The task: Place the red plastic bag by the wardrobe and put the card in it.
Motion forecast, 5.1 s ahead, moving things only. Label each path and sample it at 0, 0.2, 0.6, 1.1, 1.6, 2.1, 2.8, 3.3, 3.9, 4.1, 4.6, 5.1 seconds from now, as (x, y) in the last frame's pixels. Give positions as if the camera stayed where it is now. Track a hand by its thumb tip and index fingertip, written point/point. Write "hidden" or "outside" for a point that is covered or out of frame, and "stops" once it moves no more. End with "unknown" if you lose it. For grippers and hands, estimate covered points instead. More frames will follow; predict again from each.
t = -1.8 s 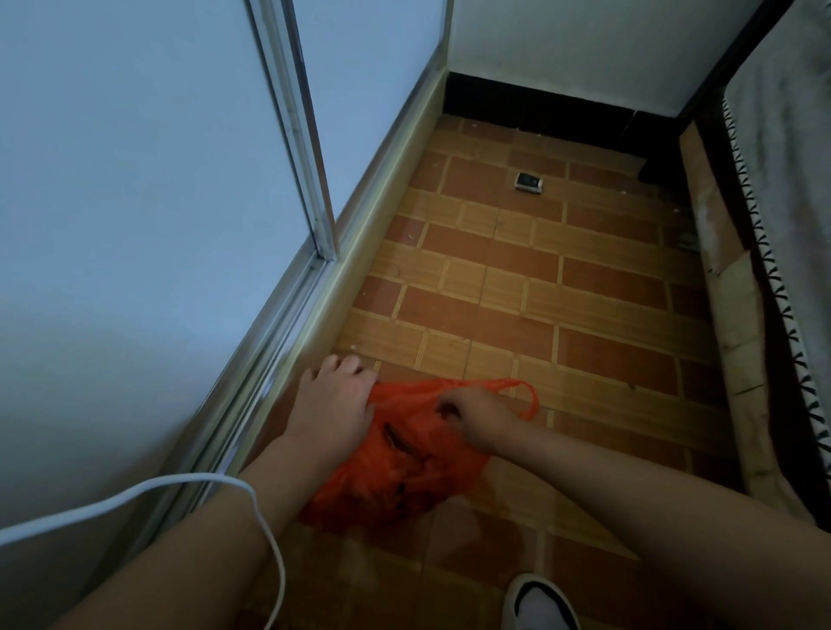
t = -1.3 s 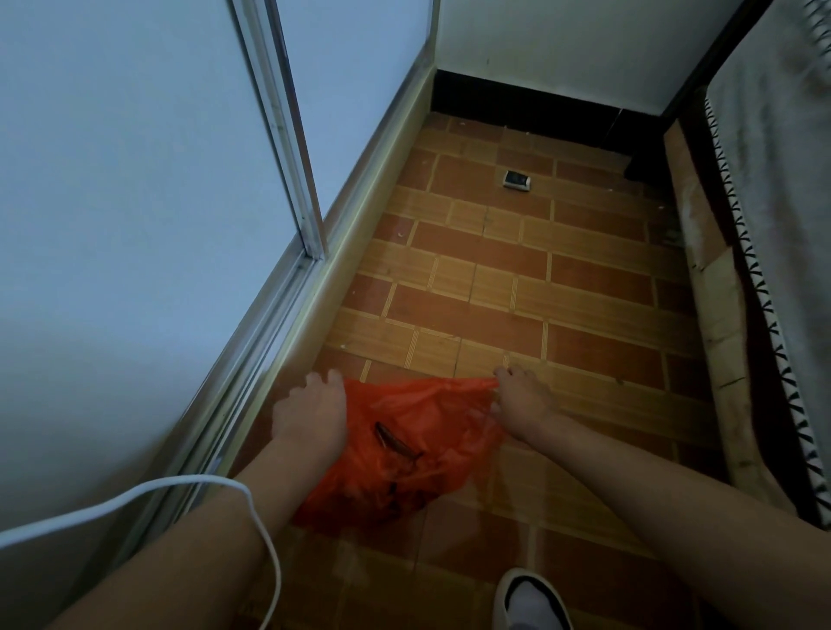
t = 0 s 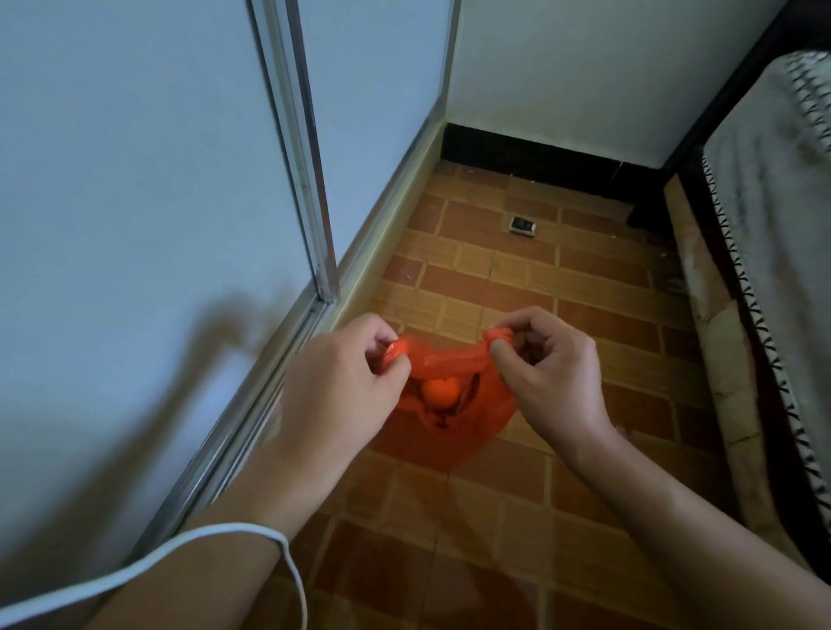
red plastic bag with black print: (448, 390) (458, 396) (467, 376) (659, 328) hidden hidden hidden hidden hidden hidden hidden outside
brownish printed card: (473, 388) (482, 398) (495, 373) hidden hidden hidden hidden hidden hidden hidden hidden hidden
left hand: (402, 350)/(402, 353) (415, 360)/(409, 367) (419, 333)/(417, 343) (505, 153)/(479, 170) unknown
right hand: (494, 337)/(488, 336) (492, 354)/(487, 353) (505, 314)/(507, 316) (766, 163)/(779, 164) unknown

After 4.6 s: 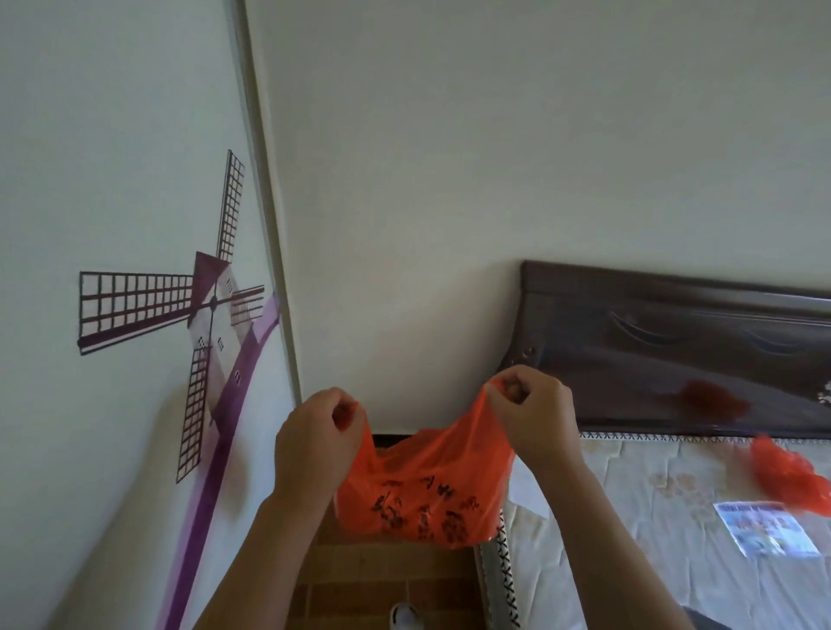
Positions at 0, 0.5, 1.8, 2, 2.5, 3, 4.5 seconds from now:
red plastic bag with black print: (426, 487) (415, 411) (376, 527) (374, 532) (377, 531) (379, 535) (378, 548)
left hand: (362, 407)/(356, 410) (372, 409)/(367, 412) (352, 522)/(352, 527) (349, 524)/(347, 529) (364, 541)/(372, 527) (379, 548)/(376, 531) (362, 587)/(367, 579)
right hand: (492, 391)/(494, 397) (444, 372)/(444, 373) (397, 503)/(398, 505) (401, 504)/(401, 507) (387, 520)/(385, 512) (378, 555)/(385, 520) (398, 546)/(394, 525)

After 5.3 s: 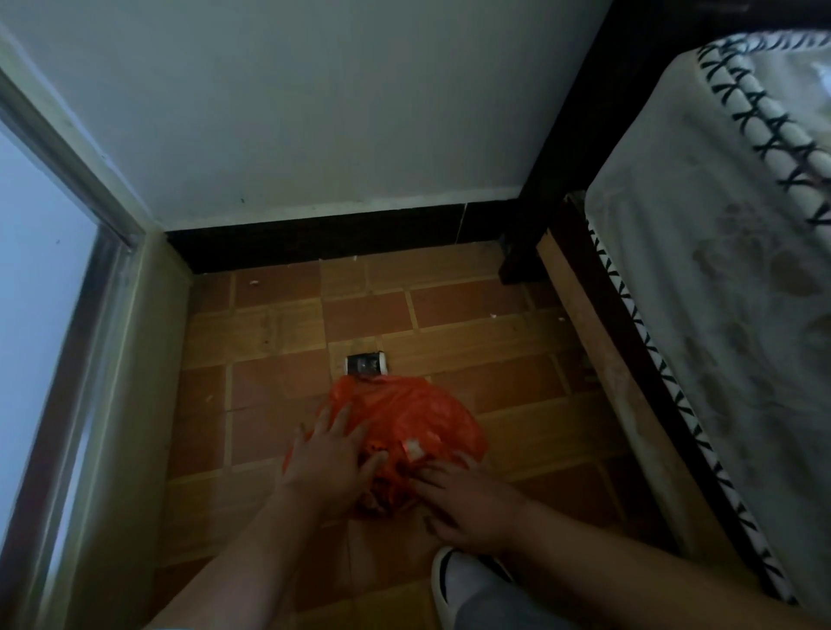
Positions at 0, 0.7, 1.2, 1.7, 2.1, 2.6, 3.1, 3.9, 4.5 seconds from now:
red plastic bag with black print: (400, 435) (369, 444) (358, 445) (376, 445) (376, 447) (369, 460) (355, 460) (376, 456) (361, 471)
small black and white card pack: (366, 365) (366, 365) (366, 365) (363, 366) (365, 364) (361, 366) (363, 458) (364, 457) (354, 470)
left hand: (384, 448)/(371, 412) (368, 506)/(368, 468) (365, 496)/(367, 464) (333, 472)/(334, 435) (332, 470)/(330, 431) (328, 478)/(330, 434) (305, 495)/(304, 470) (339, 517)/(329, 499) (312, 408)/(313, 410)
right hand: (430, 520)/(409, 477) (397, 447)/(383, 408) (388, 438)/(372, 417) (365, 372)/(363, 337) (374, 379)/(363, 352) (370, 385)/(359, 344) (380, 462)/(367, 425) (419, 465)/(411, 440) (406, 377)/(403, 380)

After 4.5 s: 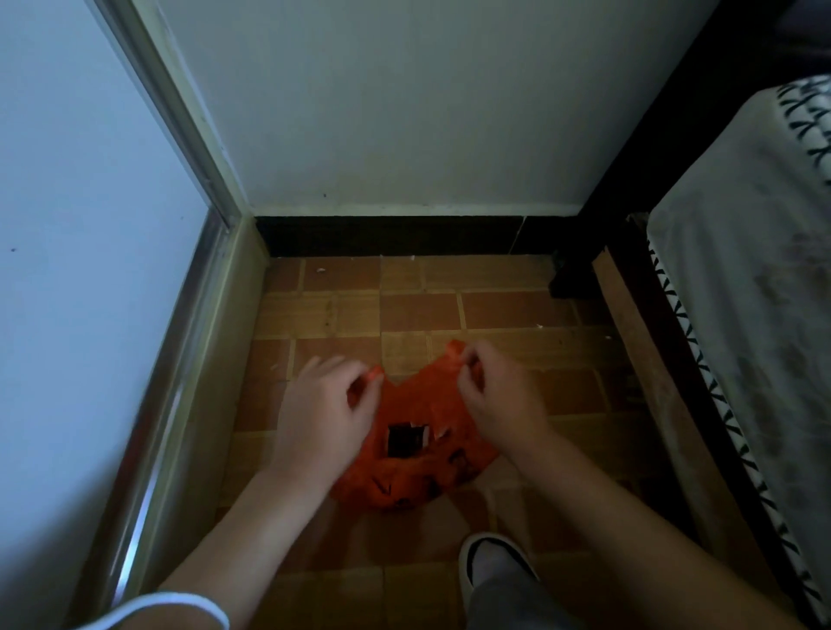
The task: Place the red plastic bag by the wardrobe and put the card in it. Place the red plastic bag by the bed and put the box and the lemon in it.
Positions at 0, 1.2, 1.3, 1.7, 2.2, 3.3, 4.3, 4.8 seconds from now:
red plastic bag with black print: (415, 439) (407, 372) (403, 374) (402, 364) outside hidden hidden hidden
brownish printed card: hidden hidden hidden (426, 377) (496, 80) hidden hidden hidden
small black and white card pack: (408, 439) (406, 392) (405, 387) (393, 374) (394, 31) hidden hidden hidden
left hand: (382, 376)/(381, 379) (362, 292)/(366, 292) (361, 297)/(365, 297) (356, 295)/(353, 302) outside unknown
right hand: (462, 364)/(459, 366) (467, 302)/(466, 305) (465, 302)/(464, 304) (450, 290)/(454, 290) outside unknown

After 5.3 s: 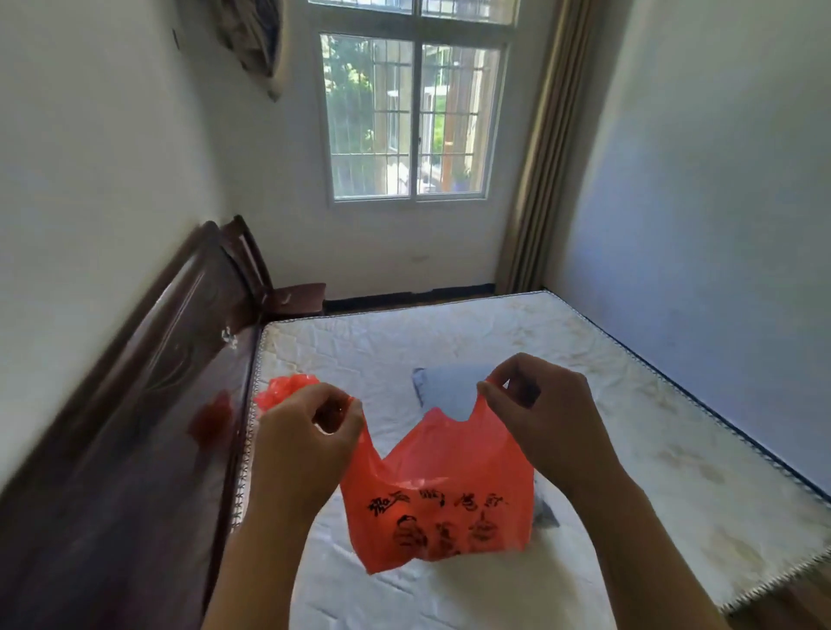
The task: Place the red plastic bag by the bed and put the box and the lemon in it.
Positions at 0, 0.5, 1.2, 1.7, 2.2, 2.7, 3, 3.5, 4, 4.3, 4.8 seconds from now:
red plastic bag with black print: (439, 494) (639, 615) outside outside outside outside outside outside outside outside outside
left hand: (357, 404)/(355, 410) (546, 438)/(548, 444) outside outside outside outside outside outside outside outside outside
right hand: (480, 388)/(492, 396) (702, 460)/(720, 474) outside outside outside outside outside outside outside outside outside

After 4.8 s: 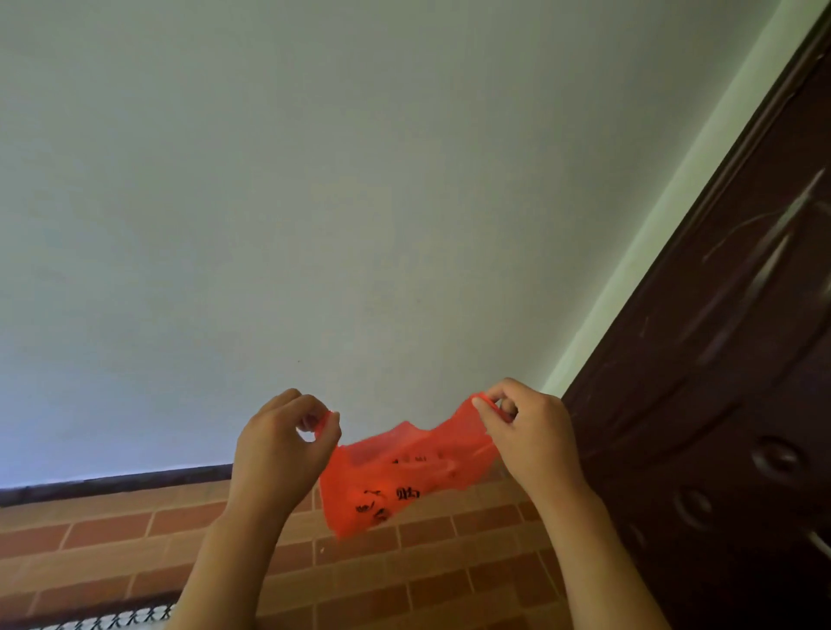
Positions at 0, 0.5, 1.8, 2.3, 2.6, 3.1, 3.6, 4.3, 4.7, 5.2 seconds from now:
red plastic bag with black print: (405, 470) (397, 425) (304, 309) (212, 262) (142, 255) (67, 284) (11, 289) outside outside outside
left hand: (331, 422)/(326, 432) (314, 354)/(310, 359) (241, 268)/(245, 269) (143, 243)/(145, 242) (65, 243)/(69, 242) outside outside outside outside outside
right hand: (477, 397)/(489, 412) (441, 331)/(451, 340) (311, 255)/(322, 257) (223, 227)/(234, 227) (155, 223)/(166, 224) (27, 247)/(39, 244) outside outside outside outside

